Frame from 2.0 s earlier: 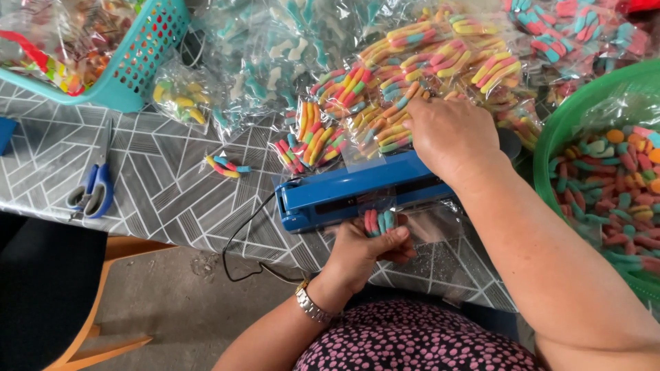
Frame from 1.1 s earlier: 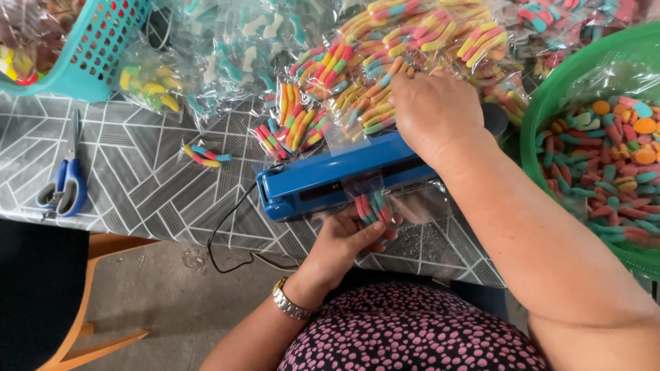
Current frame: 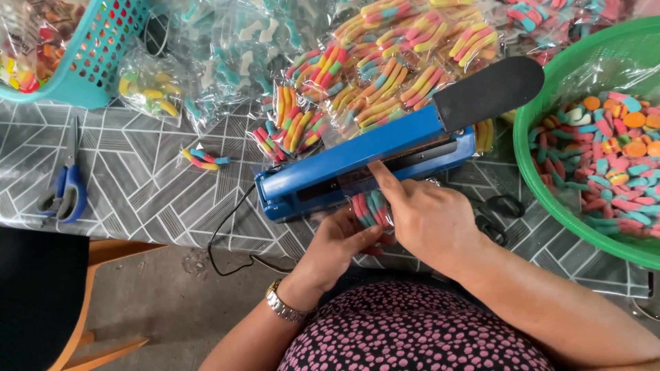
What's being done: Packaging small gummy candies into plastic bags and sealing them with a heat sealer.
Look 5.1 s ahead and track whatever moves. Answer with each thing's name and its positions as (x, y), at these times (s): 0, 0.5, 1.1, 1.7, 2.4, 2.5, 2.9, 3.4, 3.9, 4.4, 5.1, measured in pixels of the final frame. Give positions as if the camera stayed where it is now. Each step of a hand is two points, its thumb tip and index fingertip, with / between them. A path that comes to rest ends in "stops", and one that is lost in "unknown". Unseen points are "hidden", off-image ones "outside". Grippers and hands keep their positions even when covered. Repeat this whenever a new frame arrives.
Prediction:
long clear plastic candy bag: (364, 193) (344, 193) (365, 194) (361, 194) (379, 199) (384, 199) (386, 210) (397, 211) (403, 227) (401, 223) (397, 226)
left hand: (380, 228)/(385, 216) (385, 233)/(377, 237) (384, 228)/(386, 218) (384, 224)/(385, 218) (401, 240)/(393, 227) (396, 230)/(392, 210) (384, 226)/(387, 225) (383, 236)/(392, 231) (369, 240)/(372, 240) (384, 232)/(389, 230) (378, 232)/(380, 233)
right hand: (399, 197)/(375, 163) (370, 204)/(346, 177) (383, 158)/(393, 141) (361, 170)/(369, 170) (398, 213)/(405, 169) (402, 217)/(411, 173) (406, 223)/(420, 177) (429, 194)/(420, 178) (445, 200)/(442, 201) (418, 220)/(427, 203) (517, 176)/(500, 163)

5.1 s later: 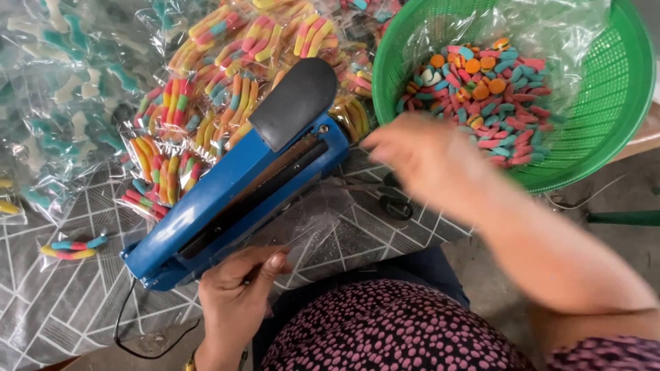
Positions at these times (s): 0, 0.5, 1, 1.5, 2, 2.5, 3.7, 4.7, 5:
right hand: (386, 155)/(368, 148) (445, 130)/(429, 111) (459, 112)/(463, 97) (470, 105)/(474, 96) (471, 115)/(468, 104) (554, 107)/(553, 92) (535, 136)/(535, 114) (521, 121)/(520, 96) (505, 126)/(508, 98)

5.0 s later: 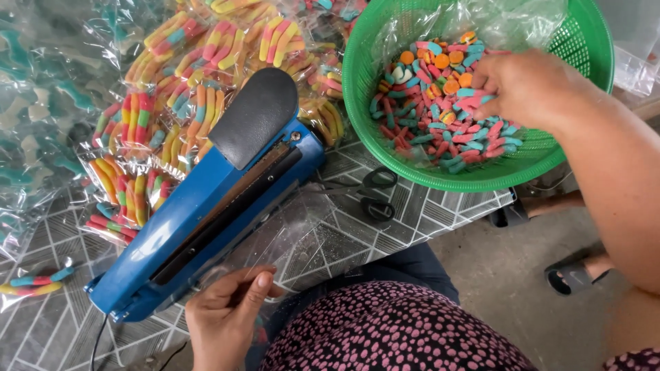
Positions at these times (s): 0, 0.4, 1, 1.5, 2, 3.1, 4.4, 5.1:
right hand: (478, 117)/(480, 89) (475, 123)/(479, 93) (480, 113)/(509, 115) (491, 104)/(478, 80) (490, 97)/(482, 83) (498, 115)/(497, 108) (478, 109)/(475, 98) (481, 92)/(480, 80)

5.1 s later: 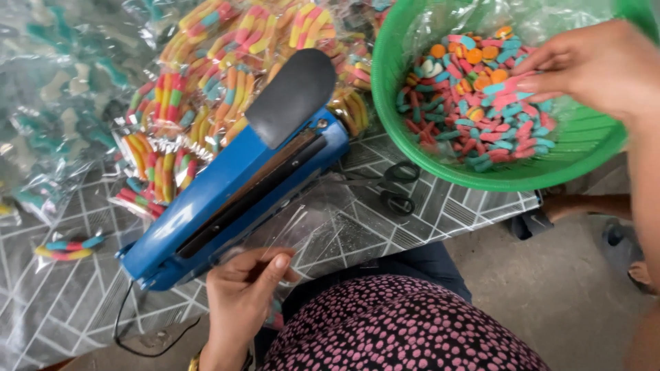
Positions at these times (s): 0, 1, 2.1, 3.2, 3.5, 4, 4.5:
long clear plastic candy bag: (292, 237) (301, 258) (291, 246) (299, 250) (299, 253) (297, 260) (309, 255)
small bunch of pink and blue gummy worms: (507, 87) (326, 210) (327, 198) (323, 219) (314, 228) (307, 238) (304, 234)
left hand: (284, 257)/(290, 250) (278, 260)/(301, 266) (278, 255)/(295, 269) (289, 261)/(301, 256) (305, 262)/(306, 241) (315, 258)/(321, 243) (315, 254)/(319, 231)
right hand: (516, 86)/(516, 73) (347, 207)/(334, 191) (338, 192)/(327, 181) (335, 213)/(316, 199) (324, 215)/(302, 204) (312, 229)/(293, 216) (314, 228)/(288, 220)

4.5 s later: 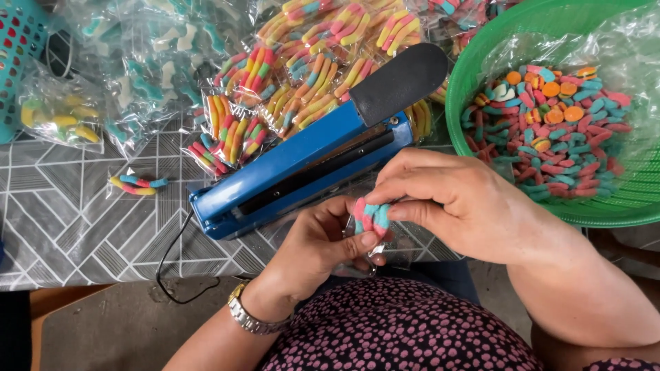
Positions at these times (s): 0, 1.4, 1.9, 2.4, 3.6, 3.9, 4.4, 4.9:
long clear plastic candy bag: (371, 237) (361, 209) (362, 207) (353, 231) (363, 214) (355, 210) (360, 225) (365, 239)
small bunch of pink and blue gummy worms: (371, 217) (362, 215) (360, 217) (353, 232) (358, 235) (354, 231) (358, 240) (363, 241)
left hand: (375, 239)/(379, 220) (382, 241)/(370, 225) (379, 241)/(377, 213) (371, 239)/(352, 173) (370, 250)/(373, 230) (367, 246)/(366, 221) (373, 261)/(374, 234) (364, 251)/(369, 219)
right hand: (387, 212)/(364, 200) (388, 224)/(380, 208) (386, 226)/(359, 207) (365, 230)/(349, 221) (375, 241)/(366, 229) (374, 235)/(367, 225) (376, 236)/(372, 227) (376, 230)/(371, 228)

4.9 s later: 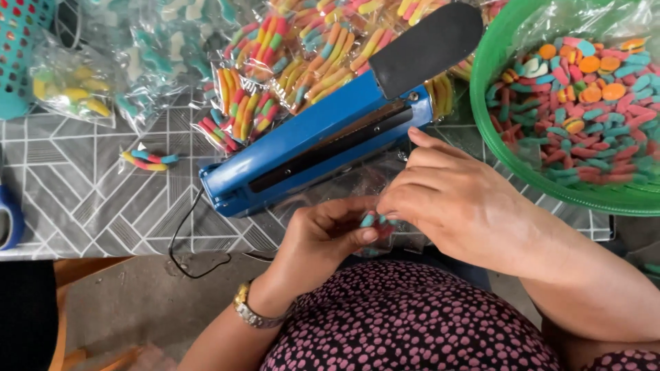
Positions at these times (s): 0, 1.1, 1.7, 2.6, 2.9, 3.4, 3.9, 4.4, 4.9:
blue heat sealer with black handle: (327, 120) (327, 120) (327, 120) (327, 120) (327, 120) (327, 120) (327, 120) (327, 120) (329, 135)
long clear plastic candy bag: (378, 221) (382, 222) (363, 200) (337, 197) (346, 195) (335, 197) (347, 196) stops
small bunch of pink and blue gummy worms: (376, 223) (382, 228) (365, 198) (324, 180) (329, 176) (322, 181) (333, 176) stops
left hand: (377, 233)/(384, 200) (380, 235)/(390, 222) (354, 202)/(361, 190) (351, 185)/(347, 198) (349, 180)/(349, 201) (347, 179)/(350, 195) (353, 193)/(355, 194) (351, 185)/(357, 188) (347, 184)/(365, 188)
right hand: (391, 212)/(385, 209) (373, 211)/(375, 201) (385, 192)/(378, 186) (333, 216)/(313, 157) (334, 182)/(335, 137) (322, 224)/(304, 162) (320, 211)/(312, 148) (354, 219)/(338, 173) (336, 34)/(376, 4)

